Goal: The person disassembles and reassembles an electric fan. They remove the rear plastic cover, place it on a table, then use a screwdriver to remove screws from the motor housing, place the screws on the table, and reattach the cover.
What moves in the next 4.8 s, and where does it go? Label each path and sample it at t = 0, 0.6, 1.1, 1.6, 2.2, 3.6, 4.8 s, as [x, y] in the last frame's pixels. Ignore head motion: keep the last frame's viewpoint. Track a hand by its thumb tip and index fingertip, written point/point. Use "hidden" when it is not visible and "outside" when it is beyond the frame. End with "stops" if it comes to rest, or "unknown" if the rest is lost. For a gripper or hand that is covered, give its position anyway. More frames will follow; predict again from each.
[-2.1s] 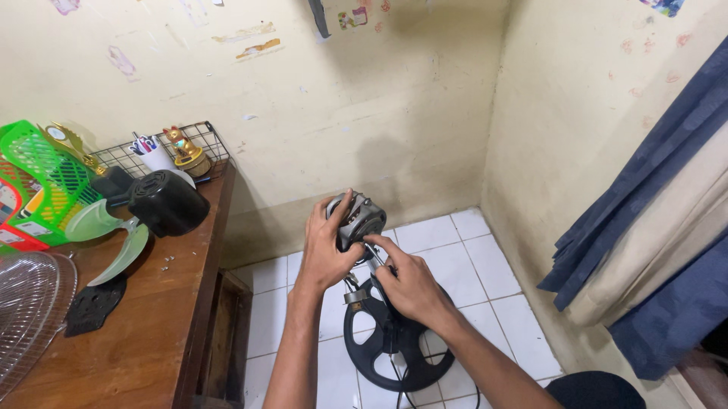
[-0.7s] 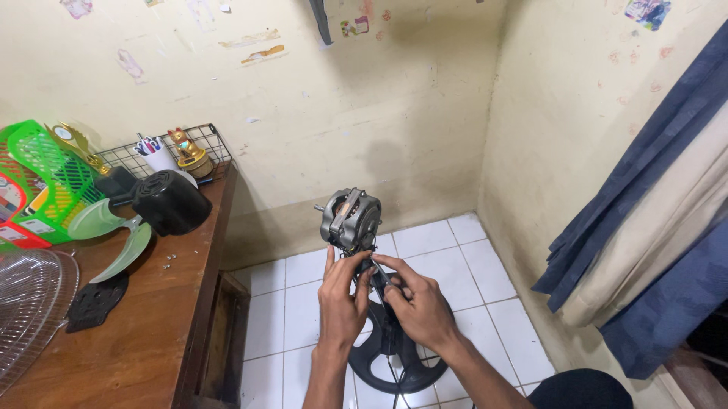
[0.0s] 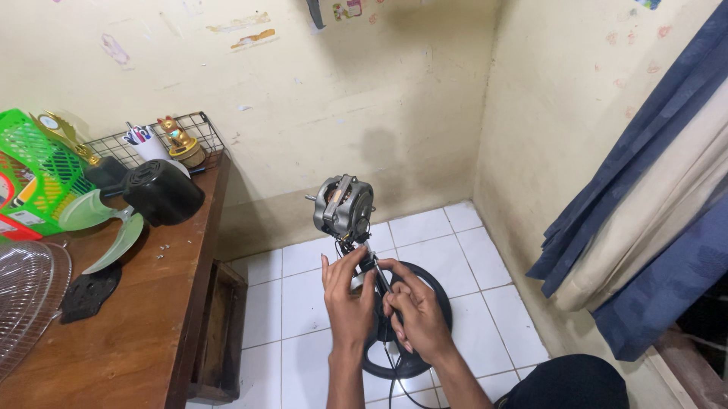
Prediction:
black-handled screwdriver: [383, 281] [394, 304] [394, 307] [391, 298] hidden [354, 328] [348, 329]
left hand: [371, 271]/[366, 250] [386, 307]/[383, 289] [392, 307]/[401, 304] [397, 306]/[400, 310] [393, 315]/[393, 313] [379, 308]/[375, 300] [381, 308]/[372, 302]
right hand: [393, 296]/[379, 263] [402, 319]/[389, 284] [405, 319]/[392, 286] [395, 301]/[396, 288] [395, 293]/[391, 289] [391, 308]/[386, 307] [393, 312]/[385, 308]

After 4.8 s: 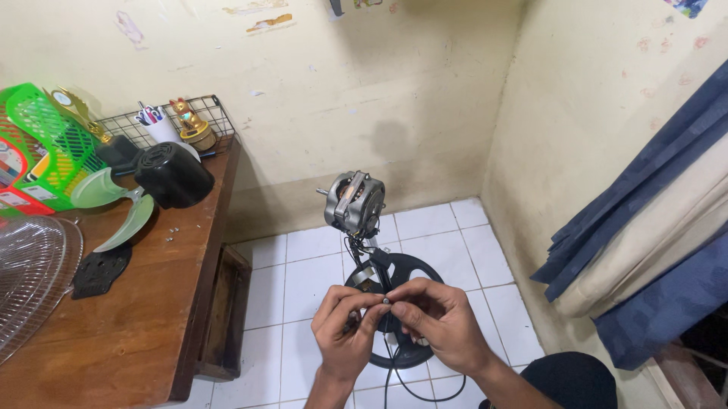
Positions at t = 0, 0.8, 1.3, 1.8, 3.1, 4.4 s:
black-handled screwdriver: [351, 322] [357, 336] [355, 333] [356, 330] [353, 334] [207, 327]
small silver screw: [386, 300] [394, 314] [390, 310] [386, 307] [387, 306] [249, 302]
left hand: [386, 302]/[377, 296] [402, 321]/[386, 308] [391, 315]/[381, 304] [380, 305]/[377, 303] [385, 314]/[384, 307] [225, 302]/[227, 298]
right hand: [398, 307]/[390, 302] [400, 309]/[395, 318] [398, 301]/[391, 309] [390, 316]/[390, 306] [389, 309]/[395, 300] [256, 304]/[258, 300]

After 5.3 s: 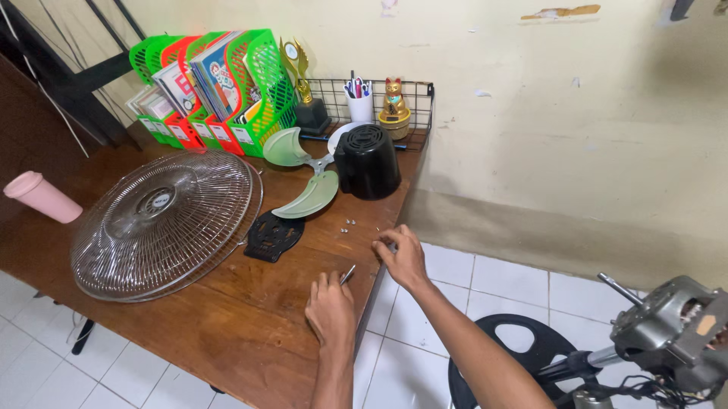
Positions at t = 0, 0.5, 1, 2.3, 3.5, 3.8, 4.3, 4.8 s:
black-handled screwdriver: [345, 278] [349, 280] [353, 277] [349, 282] [343, 285] [322, 291] stops
metal fan motor: [678, 332] [678, 332] [678, 332] [678, 332] [678, 332] [678, 332] [650, 333] [640, 331]
left hand: [341, 282]/[336, 278] [342, 281]/[337, 276] [344, 280]/[340, 273] [351, 280]/[339, 278] [360, 285]/[339, 276] [474, 345]/[449, 314] [721, 399]/[662, 328] [647, 373]/[631, 307]
right hand: [374, 243]/[378, 239] [371, 240]/[372, 238] [383, 233]/[389, 229] [379, 242]/[378, 228] [440, 360]/[442, 321] outside [701, 323]/[681, 288] [710, 346]/[700, 301]

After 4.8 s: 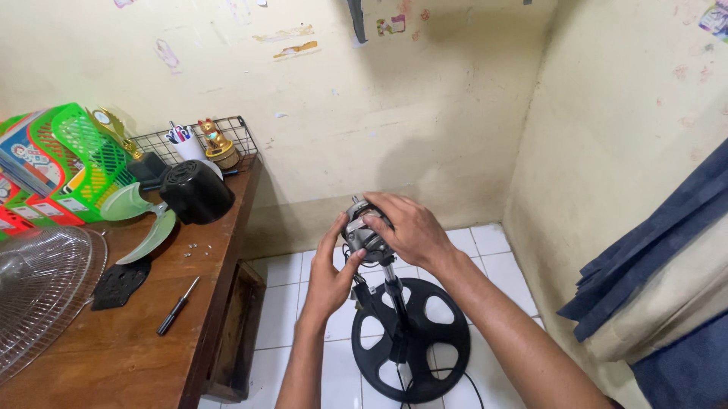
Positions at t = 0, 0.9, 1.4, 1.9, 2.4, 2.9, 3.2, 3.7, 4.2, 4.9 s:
metal fan motor: [369, 231] [373, 230] [377, 226] [377, 228] [373, 229] [377, 231] [376, 232] [382, 243] [378, 231] [377, 234]
left hand: [364, 252]/[344, 216] [350, 244]/[334, 224] [383, 235]/[358, 221] [388, 235]/[359, 225] [384, 236]/[356, 227] [386, 239]/[358, 228] [380, 242]/[356, 229] [387, 245]/[364, 223] [385, 248]/[363, 204] [374, 251]/[366, 206]
right hand: [367, 218]/[367, 196] [376, 221]/[383, 201] [404, 213]/[396, 204] [383, 266]/[381, 243] [379, 268]/[377, 244] [380, 269]/[396, 244] [381, 270]/[394, 239] [380, 276]/[401, 277] [394, 277]/[403, 249] [382, 291]/[384, 255]

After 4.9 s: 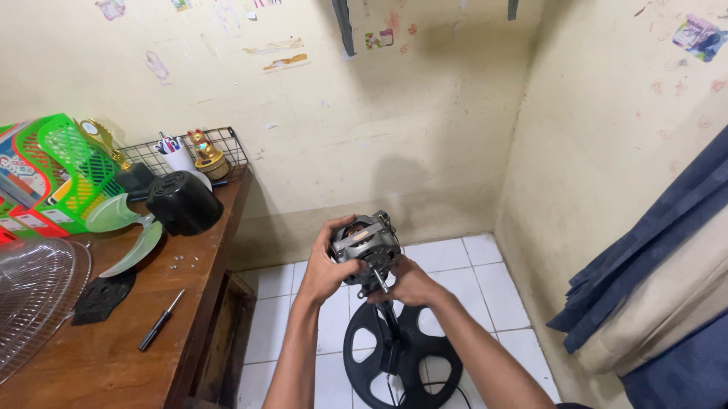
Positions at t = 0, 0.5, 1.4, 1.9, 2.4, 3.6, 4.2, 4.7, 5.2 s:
left hand: [360, 265]/[353, 219] [370, 262]/[354, 218] [373, 263]/[362, 218] [366, 264]/[361, 217] [367, 263]/[363, 217] [357, 261]/[367, 211] [318, 328]/[296, 290] [224, 336]/[204, 319] [161, 330]/[145, 325]
right hand: [371, 304]/[373, 267] [356, 280]/[378, 258] [371, 267]/[383, 256] [371, 290]/[368, 260] [370, 286]/[386, 251] [374, 281]/[379, 262] [353, 346]/[352, 311] [238, 349]/[234, 317] [175, 339]/[171, 318]

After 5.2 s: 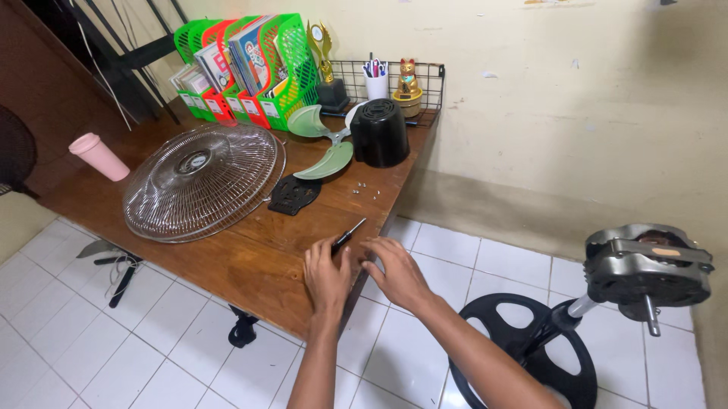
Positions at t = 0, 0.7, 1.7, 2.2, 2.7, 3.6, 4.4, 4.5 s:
black-handled screwdriver: [345, 237] [343, 234] [515, 304] [665, 393] outside [727, 328] [694, 321] [682, 314]
metal fan motor: [646, 270] [646, 270] [646, 270] [646, 270] [646, 270] [657, 284] [664, 290] [662, 293]
left hand: [347, 249]/[335, 237] [343, 248]/[327, 240] [504, 326]/[507, 315] outside/[641, 406] outside [685, 215]/[665, 247] [698, 229]/[676, 253] [698, 230]/[677, 254]
right hand: [364, 265]/[364, 244] [360, 267]/[362, 250] [538, 351]/[540, 316] outside/[633, 397] outside outside [698, 336]/[696, 305] [701, 332]/[685, 314]

